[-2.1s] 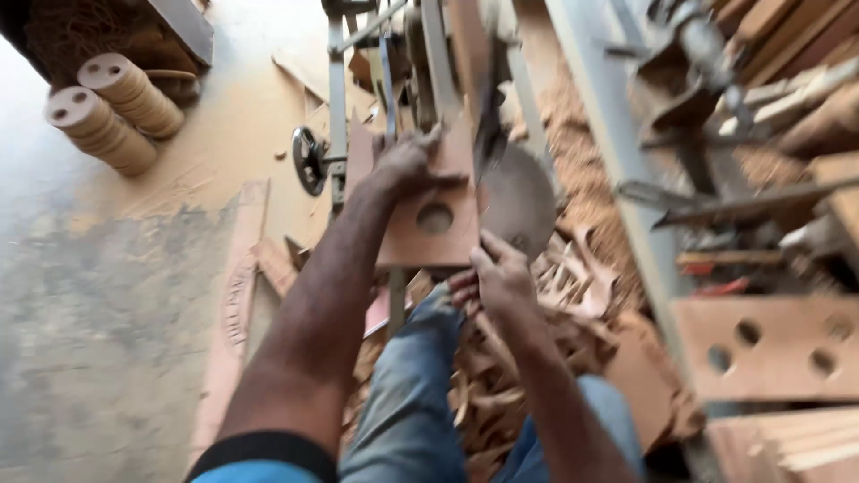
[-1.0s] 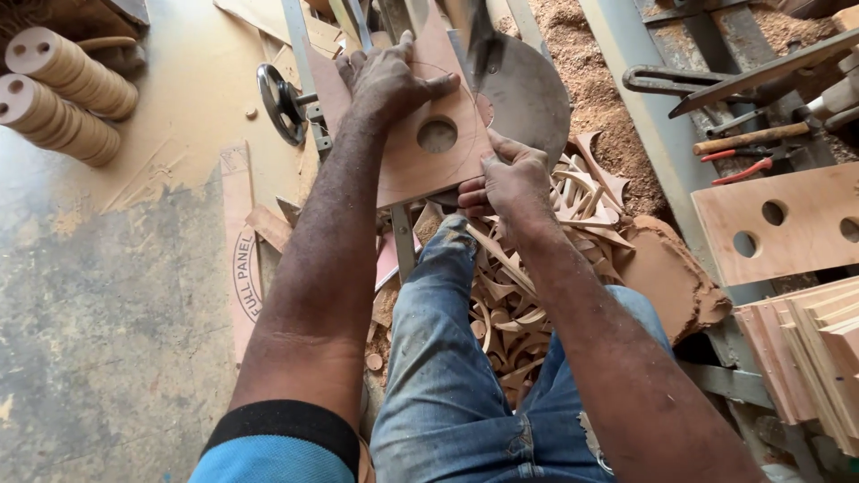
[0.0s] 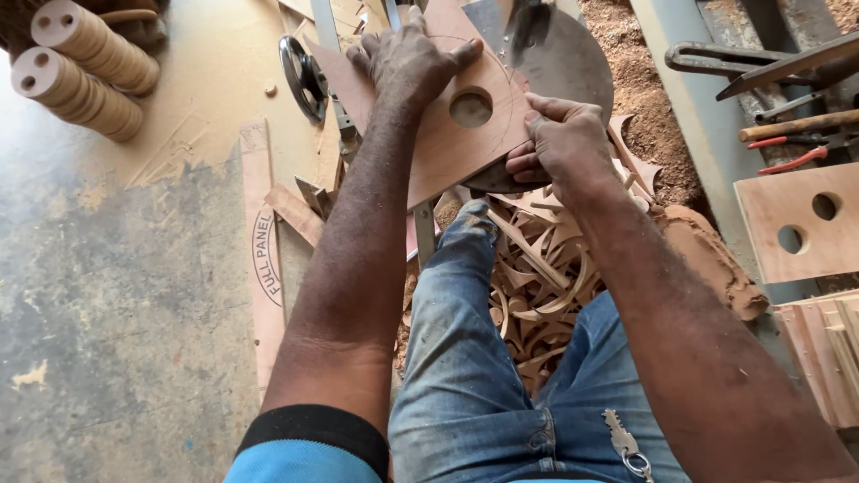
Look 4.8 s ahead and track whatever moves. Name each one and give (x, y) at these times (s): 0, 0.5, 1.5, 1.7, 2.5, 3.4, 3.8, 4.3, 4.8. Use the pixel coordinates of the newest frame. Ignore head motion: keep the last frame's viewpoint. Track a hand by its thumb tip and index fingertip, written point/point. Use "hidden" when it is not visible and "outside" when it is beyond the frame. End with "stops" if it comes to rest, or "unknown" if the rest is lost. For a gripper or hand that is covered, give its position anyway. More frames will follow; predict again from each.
plywood piece with two holes and a marked circle: (442, 94) (442, 92) (442, 91) (440, 93) (425, 91) (413, 96) (411, 95) (410, 87) (404, 93)
left hand: (479, 50)/(414, 17) (477, 42)/(409, 6) (468, 39)/(381, 17) (459, 53)/(389, 12) (475, 122)/(471, 104) (469, 115)/(459, 99) (466, 106)/(455, 93) (463, 95)/(452, 83) (459, 94)/(442, 78)
right hand: (528, 113)/(525, 94) (531, 106)/(531, 87) (536, 80)/(527, 72) (531, 79)/(522, 73) (522, 60)/(513, 52) (500, 48)/(491, 47) (495, 39)/(487, 44) (495, 20)/(484, 27) (474, 17)/(467, 21)

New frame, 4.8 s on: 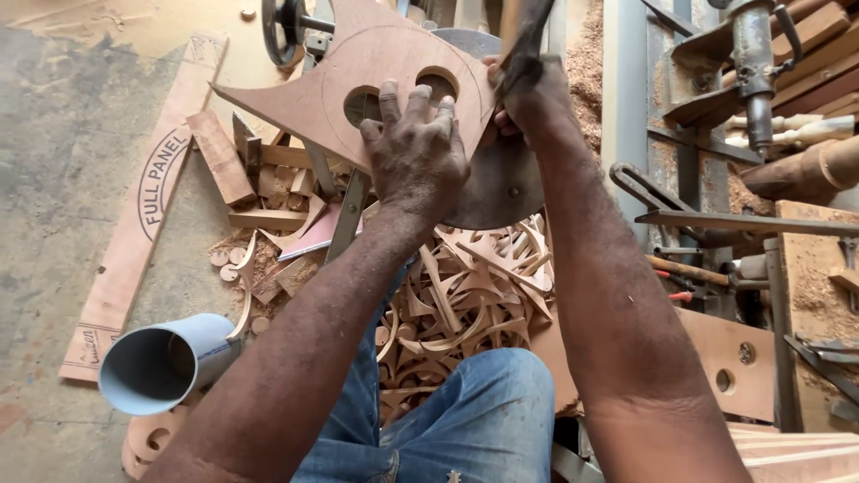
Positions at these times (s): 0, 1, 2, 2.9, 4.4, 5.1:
plywood piece with two holes and a marked circle: (399, 95) (393, 96) (398, 107) (410, 124) (413, 120) (416, 117)
left hand: (450, 126)/(440, 102) (442, 123)/(431, 90) (449, 117)/(432, 89) (488, 54)/(440, 63) (461, 28)/(435, 65) (455, 22)/(427, 50)
right hand: (494, 64)/(486, 64) (474, 39)/(474, 40) (466, 42)/(472, 45) (485, 180)/(495, 158) (509, 157)/(504, 145) (514, 143)/(509, 133)

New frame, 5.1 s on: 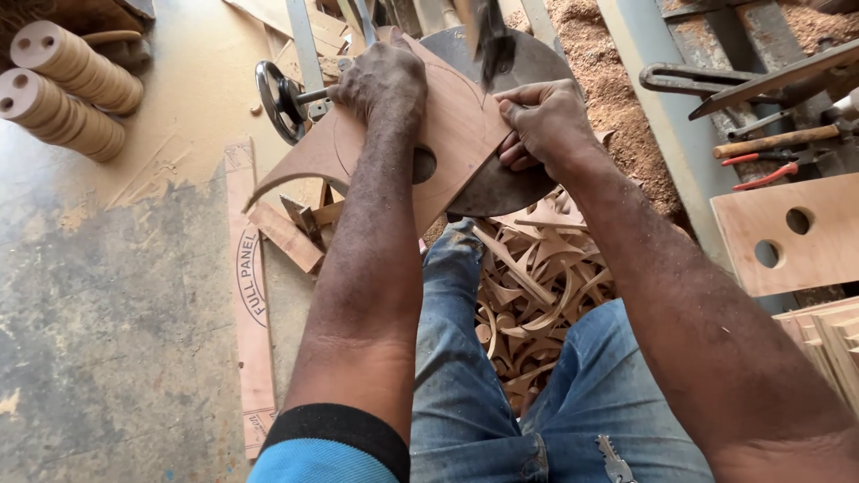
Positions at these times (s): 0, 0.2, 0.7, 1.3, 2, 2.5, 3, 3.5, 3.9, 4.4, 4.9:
plywood piece with two holes and a marked circle: (409, 129) (405, 130) (405, 127) (395, 120) (396, 120) (394, 116) (390, 122) (384, 129) (386, 130) (394, 122) (389, 123)
left hand: (402, 32)/(391, 68) (403, 28)/(387, 58) (470, 172)/(430, 96) (468, 172)/(425, 100) (473, 161)/(421, 95) (472, 152)/(416, 90) (475, 143)/(407, 97) (469, 137)/(399, 98) (470, 133)/(395, 95) (479, 120)/(404, 90) (473, 111)/(394, 88)
right hand: (504, 104)/(495, 98) (497, 103)/(487, 98) (493, 88)/(486, 86) (486, 74)/(485, 83) (479, 62)/(479, 72) (473, 52)/(474, 64) (460, 47)/(471, 48) (445, 43)/(461, 41) (438, 39)/(451, 44) (442, 27)/(457, 37) (424, 23)/(437, 25)

